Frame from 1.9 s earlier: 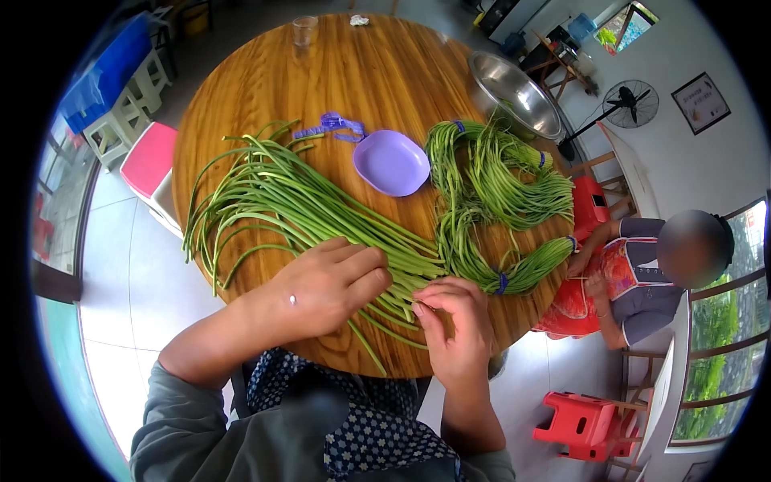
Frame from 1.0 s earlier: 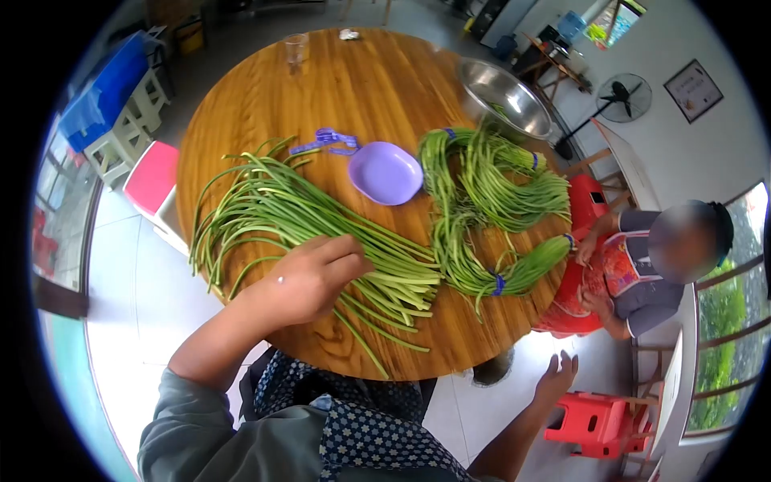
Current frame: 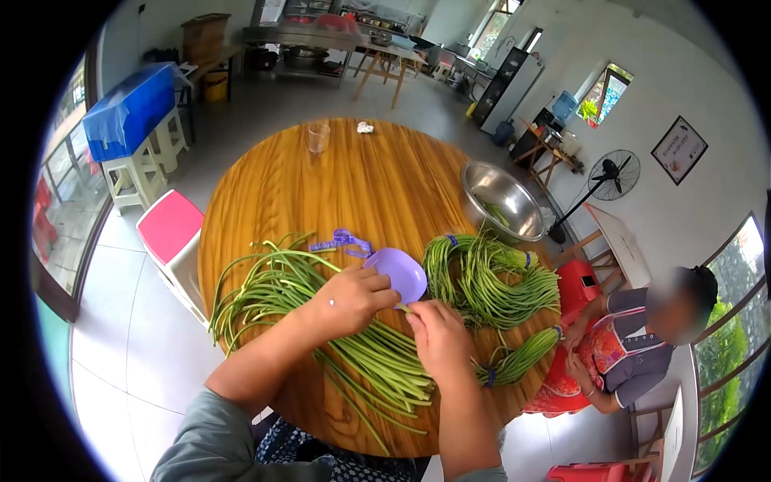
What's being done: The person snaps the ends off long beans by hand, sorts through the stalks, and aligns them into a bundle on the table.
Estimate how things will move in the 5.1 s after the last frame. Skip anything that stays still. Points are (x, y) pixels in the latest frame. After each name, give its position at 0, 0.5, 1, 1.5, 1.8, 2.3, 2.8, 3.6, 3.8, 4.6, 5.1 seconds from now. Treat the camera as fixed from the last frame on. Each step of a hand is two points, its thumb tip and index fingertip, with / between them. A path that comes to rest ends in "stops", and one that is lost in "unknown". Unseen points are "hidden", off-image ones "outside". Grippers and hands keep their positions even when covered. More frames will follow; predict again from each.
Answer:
single green stalk: (398, 306) (402, 321) (423, 320) (415, 319) (407, 325) (398, 327) (407, 314) (398, 333) (394, 328) (410, 319) (403, 333)
left hand: (381, 308)/(392, 301) (389, 330)/(394, 316) (419, 340)/(417, 324) (402, 339)/(403, 327) (382, 327)/(391, 317) (378, 329)/(391, 319) (393, 323)/(398, 314) (393, 337)/(390, 331) (384, 329)/(386, 322) (398, 321)/(398, 317) (395, 341)/(396, 325)
right hand: (412, 316)/(414, 305) (411, 334)/(409, 325) (435, 311)/(439, 303) (422, 324)/(419, 323) (442, 311)/(433, 311) (408, 334)/(411, 329) (417, 321)/(420, 318) (403, 337)/(402, 335) (406, 336)/(406, 333) (416, 325)/(414, 324) (419, 322)/(420, 319)

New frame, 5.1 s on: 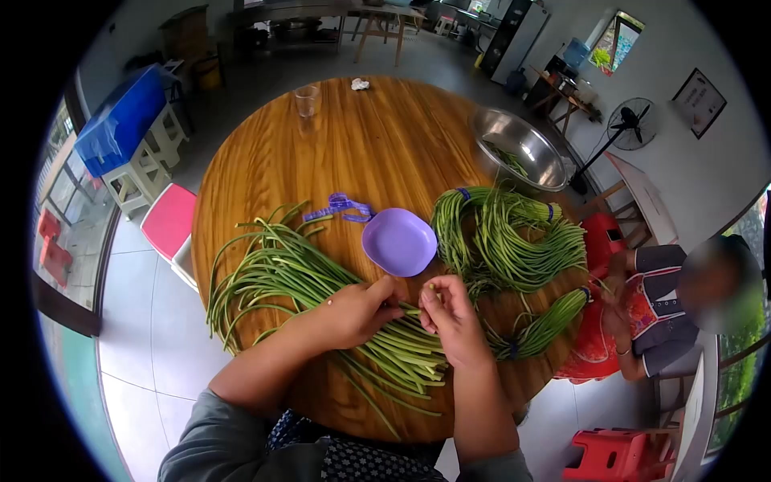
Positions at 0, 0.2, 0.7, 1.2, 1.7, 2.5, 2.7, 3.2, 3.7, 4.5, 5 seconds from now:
single green stalk: (407, 307) (403, 306) (398, 305) (378, 264) (399, 304) (401, 305) (400, 297) (400, 310) (396, 296) (405, 308) (402, 284)
left hand: (398, 317)/(399, 299) (395, 318)/(394, 299) (382, 308)/(385, 303) (372, 266)/(373, 266) (384, 306)/(386, 297) (396, 310)/(397, 301) (383, 305)/(383, 293) (389, 311)/(394, 305) (388, 304)/(391, 291) (381, 314)/(386, 307) (392, 283)/(401, 257)
right hand: (425, 294)/(427, 290) (411, 311)/(416, 309) (403, 317)/(413, 308) (475, 289)/(467, 281) (410, 311)/(414, 304) (410, 303)/(407, 294) (427, 298)/(426, 293) (407, 318)/(405, 308) (426, 294)/(426, 283) (396, 316)/(403, 303) (441, 280)/(425, 281)

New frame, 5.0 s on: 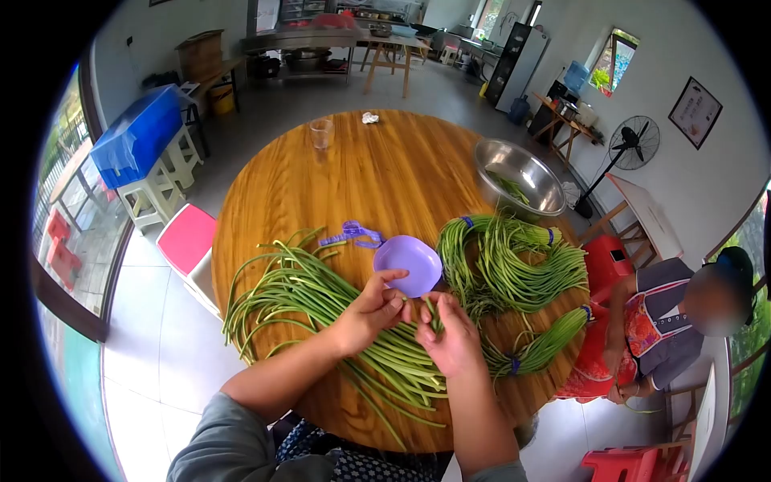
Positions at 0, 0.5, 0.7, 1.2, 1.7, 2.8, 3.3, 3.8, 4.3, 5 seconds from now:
pile of loose green stalks: (328, 304) (328, 304) (328, 304) (328, 304) (328, 304) (328, 304) (328, 304) (328, 304) (328, 304) (303, 278)
single green stalk: (410, 301) (414, 320) (519, 314) hidden hidden hidden hidden hidden hidden hidden
single green stalk: hidden hidden hidden hidden hidden hidden (395, 406) (393, 405) (157, 154) (381, 310)
left hand: (401, 300)/(409, 277) (411, 314)/(410, 278) (394, 296)/(390, 264) (416, 332)/(419, 306) (289, 272)/(331, 237) unknown
right hand: (445, 298)/(430, 299) (428, 307)/(427, 304) (536, 292)/(530, 294) (576, 153)/(580, 158) (514, 274)/(501, 270) (394, 405)/(393, 397) (411, 409)/(405, 398) (409, 407)/(403, 405) (418, 385)/(417, 384) (352, 344)/(344, 322)

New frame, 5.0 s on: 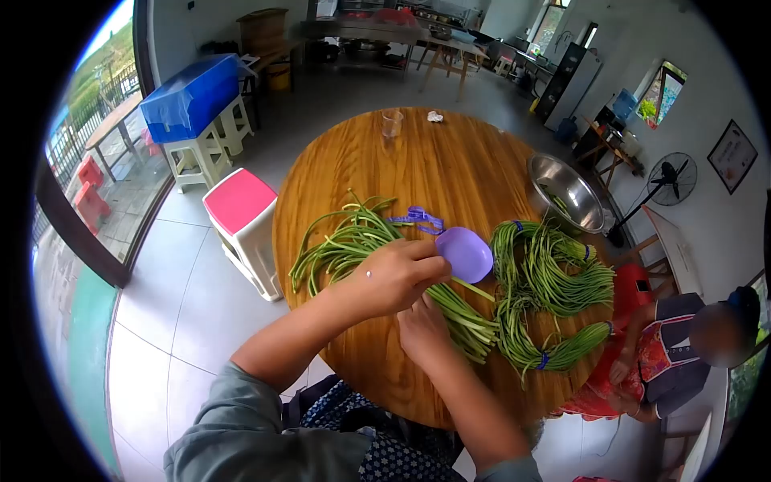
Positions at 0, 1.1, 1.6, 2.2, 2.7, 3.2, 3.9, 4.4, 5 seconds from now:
pile of loose green stalks: (376, 247) (389, 256) stops
single green stalk: (455, 280) (459, 276) (465, 275) (464, 276) (472, 290) (463, 293) (462, 281) (463, 292) (468, 279)
left hand: (439, 279)/(442, 272) (445, 280)/(451, 273) (442, 274)/(454, 268) (450, 281)/(457, 273) (462, 297)/(471, 280) (444, 295)/(455, 289) (455, 286)/(464, 275) (448, 292)/(453, 287) (456, 285)/(460, 279)

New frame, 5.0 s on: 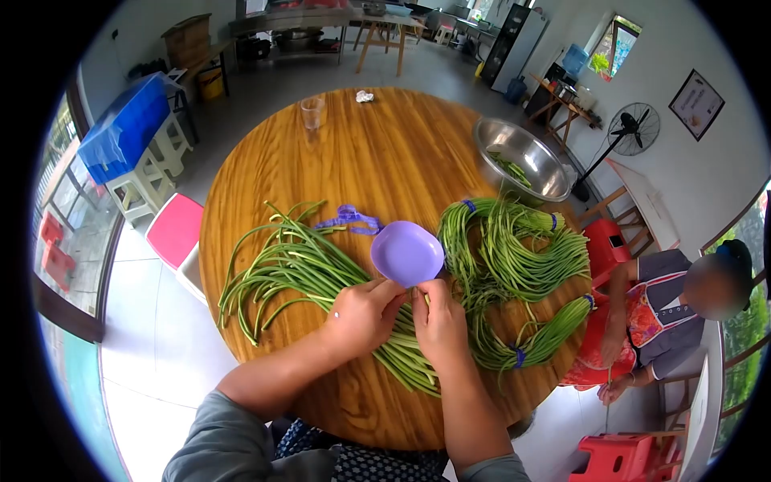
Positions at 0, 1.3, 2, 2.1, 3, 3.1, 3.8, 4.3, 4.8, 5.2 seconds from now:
single green stalk: (412, 290) (409, 296) (404, 305) (414, 314) (403, 299) (407, 298) (415, 294) (450, 289) (466, 300) (612, 167)
left hand: (398, 300)/(402, 293) (398, 317)/(398, 313) (390, 309)/(394, 304) (400, 317)/(406, 310) (400, 302)/(398, 305) (402, 299)/(402, 304) (395, 305)/(408, 289) (396, 296)/(398, 267) (401, 304)/(385, 248) (405, 313)/(409, 266)
right hand: (415, 293)/(422, 284) (411, 304)/(418, 292) (438, 293)/(440, 293) (418, 304)/(422, 300) (405, 304)/(409, 292) (411, 300)/(415, 291) (418, 293)/(423, 288) (439, 283)/(441, 276) (486, 279)/(478, 276) (633, 151)/(621, 143)

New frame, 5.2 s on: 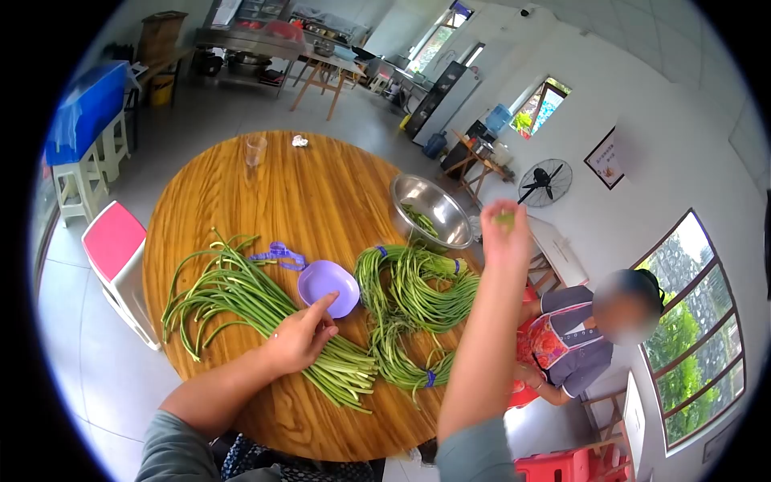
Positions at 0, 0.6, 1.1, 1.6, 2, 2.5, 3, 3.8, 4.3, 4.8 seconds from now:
single green stalk: hidden hidden (338, 345) (346, 330) (338, 326) (344, 328) (337, 335) (338, 336) (337, 332) (335, 318)
left hand: (332, 334)/(336, 294) (331, 356)/(331, 350) (331, 352)/(335, 346) (315, 333)/(331, 325) (312, 330)/(326, 319) (323, 330)/(336, 323) (325, 340)/(327, 336) (316, 339)/(327, 334) (334, 341)/(337, 336) (329, 324)/(325, 326)
right hand: (524, 206)/(515, 200) (398, 296)/(386, 295) (378, 315)/(374, 312) (373, 322)/(370, 315) (348, 334)/(351, 327) (381, 313)/(374, 307) (339, 342)/(343, 333) (342, 350)/(345, 335) (339, 342)/(343, 333) (338, 328)/(341, 317)

